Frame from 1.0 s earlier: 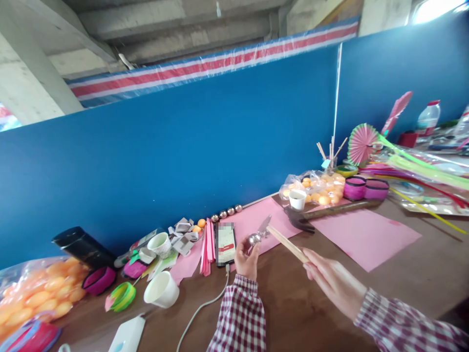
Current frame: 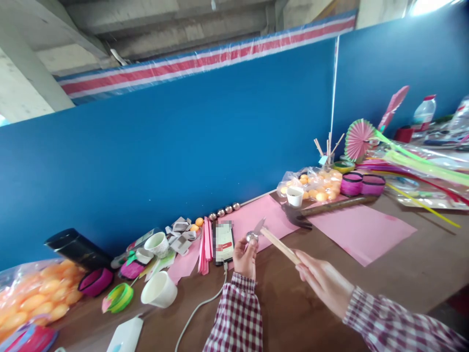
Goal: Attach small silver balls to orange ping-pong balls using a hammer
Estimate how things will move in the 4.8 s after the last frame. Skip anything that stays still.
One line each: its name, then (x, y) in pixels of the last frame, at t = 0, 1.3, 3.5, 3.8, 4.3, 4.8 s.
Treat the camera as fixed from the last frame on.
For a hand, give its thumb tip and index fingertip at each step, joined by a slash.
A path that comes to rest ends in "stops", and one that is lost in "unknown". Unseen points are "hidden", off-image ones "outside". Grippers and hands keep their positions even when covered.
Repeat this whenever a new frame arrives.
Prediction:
small hammer with pale wooden handle: (289, 254) (285, 251) (365, 217) stops
right hand: (301, 263)/(291, 254) (296, 261)/(290, 260) (268, 224)/(265, 226) (268, 224)/(268, 227) (268, 230)/(266, 232) (261, 233)/(260, 234)

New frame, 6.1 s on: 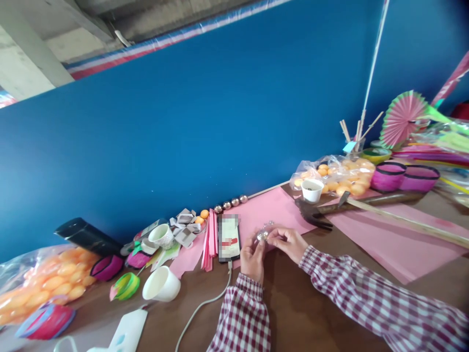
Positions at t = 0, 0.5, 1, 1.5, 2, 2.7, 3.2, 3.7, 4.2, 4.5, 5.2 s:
right hand: (269, 239)/(269, 241) (268, 238)/(269, 242) (268, 239)/(269, 242) (268, 239)/(269, 243) (268, 240)/(270, 243) (269, 240)/(268, 233) (269, 239)/(265, 231) (268, 239)/(265, 232) (268, 243)/(264, 231) (270, 245)/(263, 233) (271, 245)/(262, 229)

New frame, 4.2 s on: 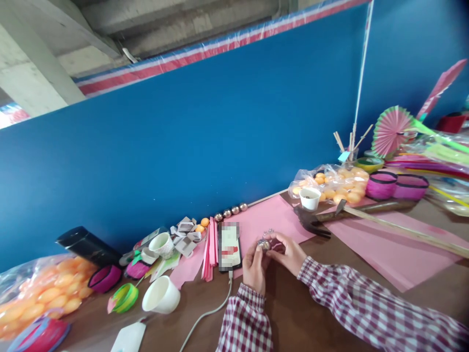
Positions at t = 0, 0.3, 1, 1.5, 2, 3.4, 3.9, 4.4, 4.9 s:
large shiny silver ball: (263, 245) (262, 247) (265, 247) (260, 245) (257, 246) (259, 247) (254, 247) (255, 245) (254, 251)
small hammer with pale wooden handle: (405, 230) (405, 230) (405, 230) (405, 230) (405, 230) (322, 258) (348, 249) (392, 235) (392, 235)
left hand: (260, 248)/(259, 237) (260, 247)/(261, 240) (261, 248)/(263, 243) (256, 246)/(257, 244) (254, 251)/(252, 241) (256, 250)/(256, 249) (251, 248)/(252, 248) stops
right hand: (268, 252)/(264, 240) (271, 254)/(263, 242) (271, 254)/(262, 238) (291, 238)/(286, 222) unknown

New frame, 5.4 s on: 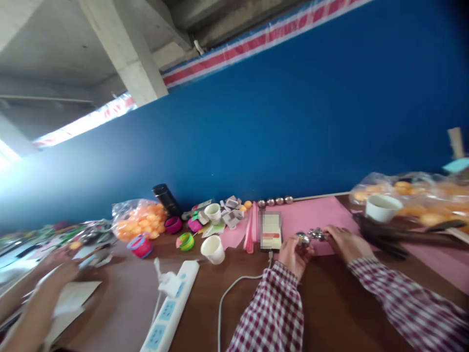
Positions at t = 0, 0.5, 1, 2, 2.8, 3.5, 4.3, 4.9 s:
left hand: (297, 236)/(302, 235) (299, 236)/(304, 233) (303, 236)/(302, 229) (306, 237)/(303, 228) (308, 238)/(303, 230) stops
right hand: (327, 235)/(325, 233) (332, 234)/(328, 235) (325, 237)/(321, 238) (323, 234)/(321, 236) (322, 238)/(319, 239) (317, 241)/(316, 243) stops

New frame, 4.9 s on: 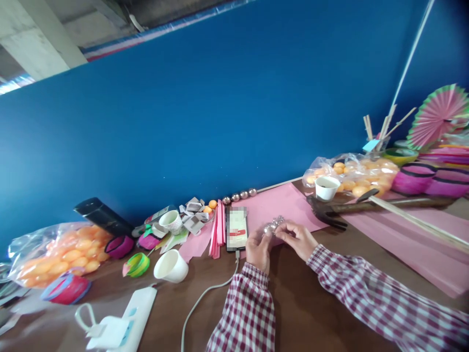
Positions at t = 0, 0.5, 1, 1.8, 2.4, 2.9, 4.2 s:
right hand: (277, 232)/(278, 235) (277, 233)/(278, 236) (277, 232)/(280, 234) (278, 232)/(273, 225) (278, 232)/(274, 225) (276, 235)/(272, 222) unknown

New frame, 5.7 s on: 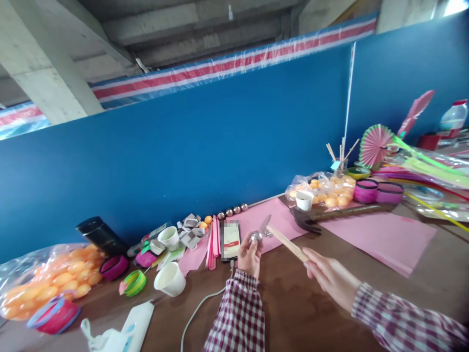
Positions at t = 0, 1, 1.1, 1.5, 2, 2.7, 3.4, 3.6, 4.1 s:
small hammer with pale wooden handle: (296, 250) (292, 252) (294, 248) (294, 248) (299, 250) (303, 248) (372, 226) (377, 230) (389, 235)
right hand: (309, 260)/(302, 259) (304, 262)/(299, 260) (304, 262)/(298, 259) (305, 259)/(298, 257) (309, 258)/(305, 260) (315, 262)/(306, 257) (379, 233)/(367, 223) (382, 232)/(371, 224) (336, 242)/(326, 230)

